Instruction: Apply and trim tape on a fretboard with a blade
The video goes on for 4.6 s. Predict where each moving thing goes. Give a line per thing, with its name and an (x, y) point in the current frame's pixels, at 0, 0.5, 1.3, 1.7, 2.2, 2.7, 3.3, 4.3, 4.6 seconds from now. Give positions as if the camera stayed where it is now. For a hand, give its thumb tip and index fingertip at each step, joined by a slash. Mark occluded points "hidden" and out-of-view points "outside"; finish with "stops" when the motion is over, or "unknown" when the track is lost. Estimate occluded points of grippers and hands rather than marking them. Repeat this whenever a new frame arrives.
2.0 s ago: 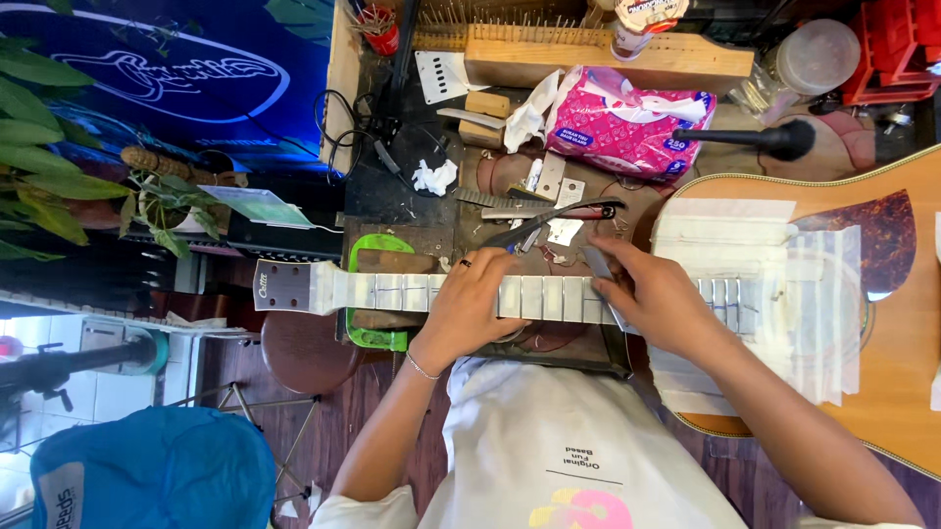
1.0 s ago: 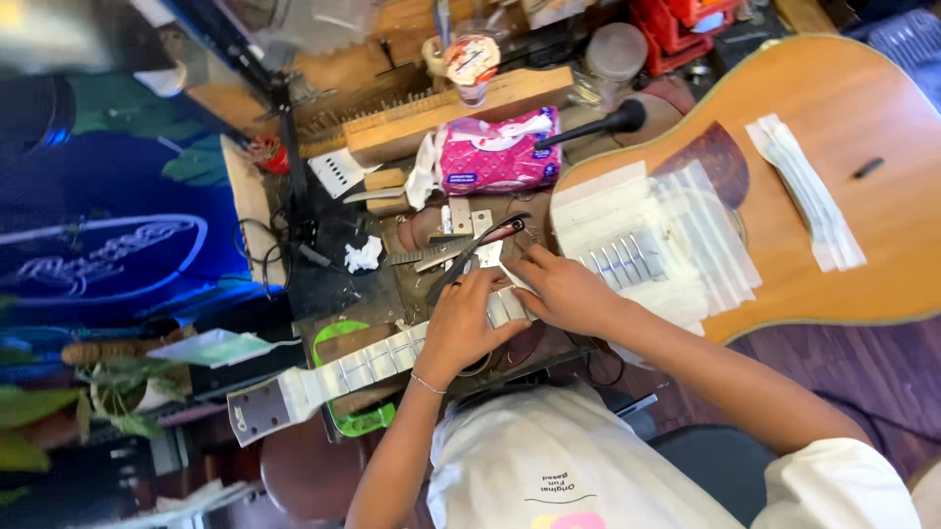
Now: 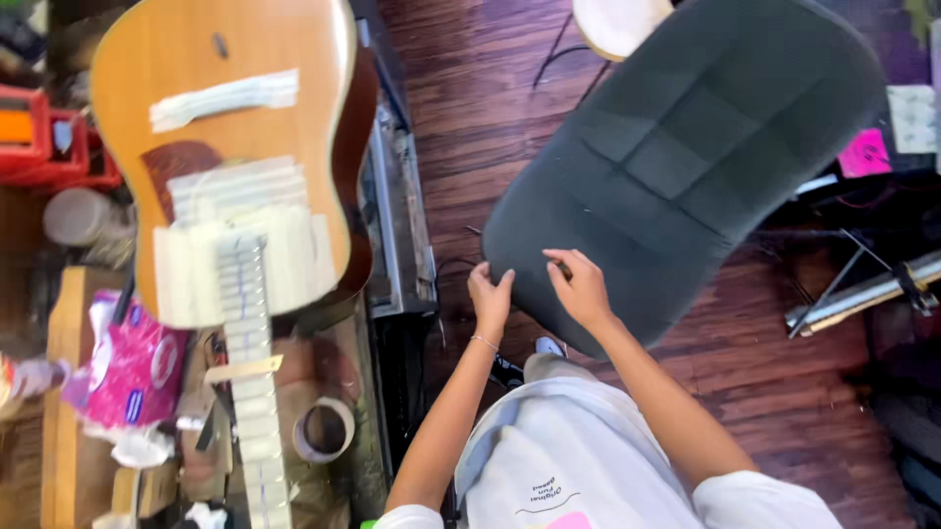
dark grey padded chair: (669, 169) (649, 210) (604, 297) (607, 299) (494, 271) stops
small thin metal blade: hidden hidden hidden hidden (311, 413) (241, 404) (236, 402) (228, 398) (220, 402)
left hand: (512, 271)/(487, 265) (561, 305)/(534, 318) (485, 364)/(466, 379) (467, 374)/(446, 388) (307, 440)/(279, 424) (253, 458)/(219, 454) (243, 465)/(215, 458) (230, 470)/(205, 462) (225, 469)/(202, 462)
right hand: (551, 266)/(544, 253) (649, 323)/(679, 302) (578, 408)/(599, 415) (567, 449)/(575, 463) (328, 380)/(318, 374) (230, 413)/(215, 415) (225, 412)/(209, 413) (222, 415)/(212, 411) (217, 423)/(207, 422)

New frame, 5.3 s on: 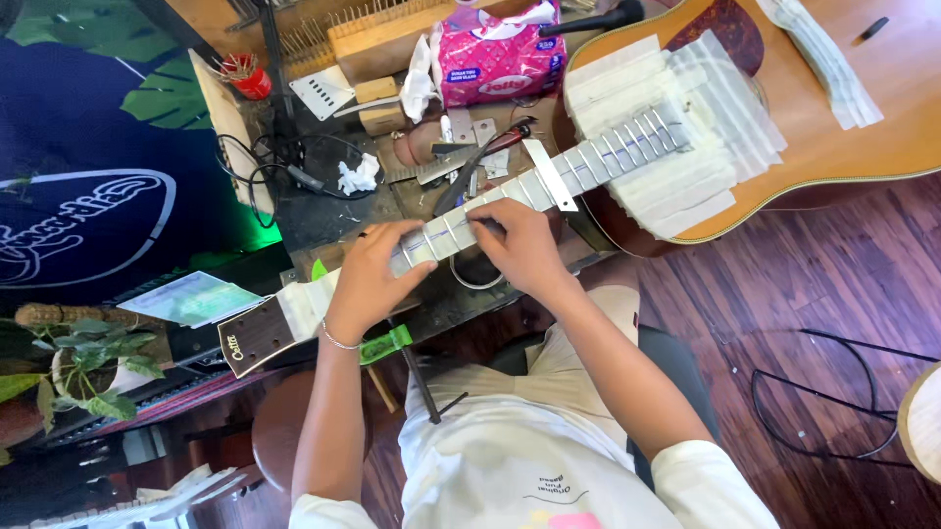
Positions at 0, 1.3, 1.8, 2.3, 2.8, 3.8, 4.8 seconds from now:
small thin metal blade: (491, 226) (588, 201) (612, 170) (635, 141) (658, 112) (655, 112) (661, 117)
left hand: (430, 267)/(422, 227) (435, 239)/(422, 215) (544, 141)/(547, 123) (646, 109)/(648, 105) stops
right hand: (479, 224)/(469, 214) (581, 197)/(577, 183) (565, 189)/(574, 165) (670, 158)/(670, 144) (671, 147)/(666, 133) (664, 152)/(659, 137) (676, 150)/(666, 140)

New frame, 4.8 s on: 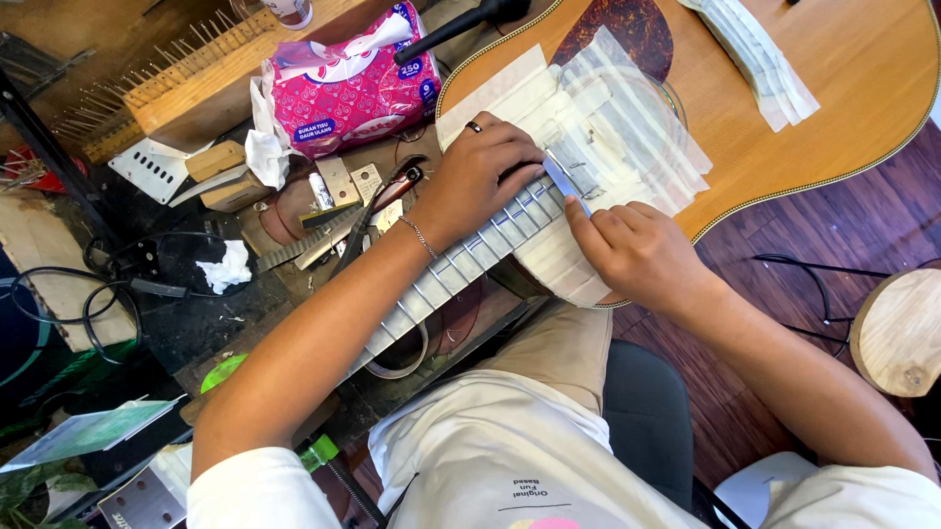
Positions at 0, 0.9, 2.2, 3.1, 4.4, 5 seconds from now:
small thin metal blade: (563, 181) (564, 184) (561, 175) (614, 160) hidden hidden
left hand: (541, 167)/(543, 161) (546, 172)/(538, 158) (551, 176)/(545, 147) (522, 135)/(516, 138) (388, 350)/(346, 309) (396, 347)/(344, 319)
right hand: (587, 223)/(574, 208) (588, 216)/(573, 204) (590, 217)/(579, 202) (641, 197)/(639, 181) (577, 211)/(584, 175) (575, 217)/(579, 183)

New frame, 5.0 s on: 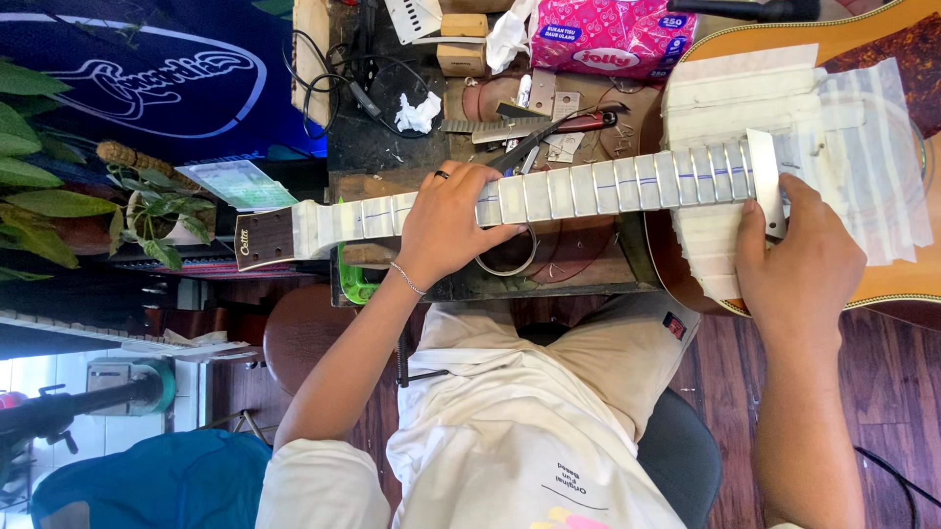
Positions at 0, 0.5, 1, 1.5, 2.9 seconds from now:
flat shiny metal plate: (765, 179) (761, 175) (758, 170) (758, 170) (755, 162)
left hand: (521, 231)/(497, 182) (516, 239)/(499, 162) (500, 240)/(499, 161) (502, 233)/(499, 165) (491, 168)/(512, 166)

